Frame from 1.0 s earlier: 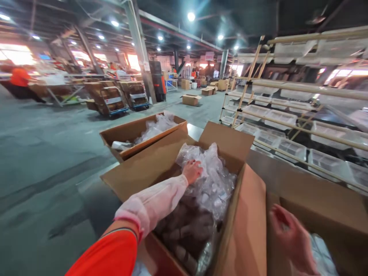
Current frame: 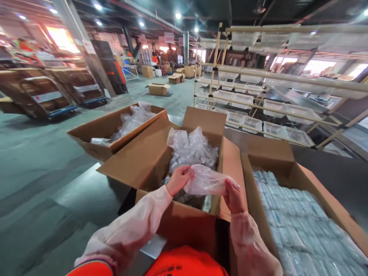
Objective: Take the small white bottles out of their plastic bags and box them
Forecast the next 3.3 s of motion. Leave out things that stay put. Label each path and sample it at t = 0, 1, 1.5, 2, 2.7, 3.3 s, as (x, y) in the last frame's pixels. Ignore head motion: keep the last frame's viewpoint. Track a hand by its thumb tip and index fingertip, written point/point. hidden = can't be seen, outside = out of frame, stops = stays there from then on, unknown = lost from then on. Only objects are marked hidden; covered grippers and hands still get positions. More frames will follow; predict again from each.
clear bubble wrap bag: (206, 181) (214, 191) (228, 192) (239, 193) (240, 197) (260, 197)
small white bottle: hidden hidden hidden (190, 186) (227, 197) (237, 192)
left hand: (196, 171)/(193, 171) (207, 175)/(203, 174) (207, 173)/(205, 172) (203, 179)/(201, 178) (217, 201)/(226, 197) (225, 200)/(230, 174)

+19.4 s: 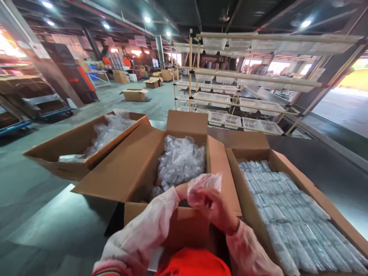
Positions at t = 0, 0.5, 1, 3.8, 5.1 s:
clear bubble wrap bag: (205, 188) (216, 185) (215, 193) hidden hidden
small white bottle: (200, 196) (217, 203) (209, 197) hidden hidden
small white bottle: hidden hidden hidden (153, 174) (185, 181)
right hand: (199, 201)/(198, 193) (221, 197)/(223, 201) (225, 186)/(220, 184) (187, 167)/(190, 168) (198, 182)/(200, 181)

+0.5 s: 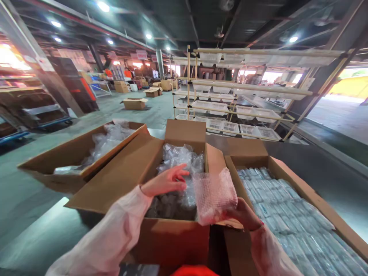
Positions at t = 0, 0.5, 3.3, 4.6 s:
clear bubble wrap bag: (214, 196) (212, 204) hidden hidden
small white bottle: (215, 215) (207, 209) hidden hidden
small white bottle: hidden hidden (149, 185) (182, 193)
left hand: (190, 188)/(193, 167) (204, 215)/(208, 203) (162, 178)/(157, 178) (194, 195)/(186, 192)
right hand: (219, 209)/(222, 213) (223, 198)/(218, 195) (185, 177)/(187, 178) (195, 193)/(198, 192)

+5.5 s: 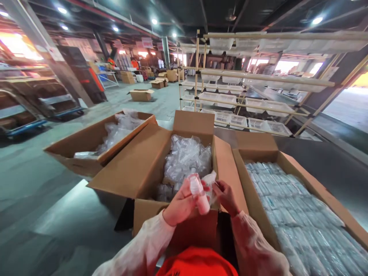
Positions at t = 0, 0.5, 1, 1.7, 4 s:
small white bottle: (199, 194) (203, 185) (209, 184) (234, 159) hidden
clear bubble wrap bag: (210, 186) (211, 195) (213, 194) (235, 161) (245, 160)
left hand: (198, 195)/(197, 178) (206, 193)/(200, 178) (213, 191)/(210, 175) (234, 164)/(230, 158) (198, 159)/(197, 165)
right hand: (212, 183)/(211, 187) (213, 182)/(209, 182) (215, 178)/(212, 181) (233, 142)/(228, 140) (248, 155)/(249, 157)

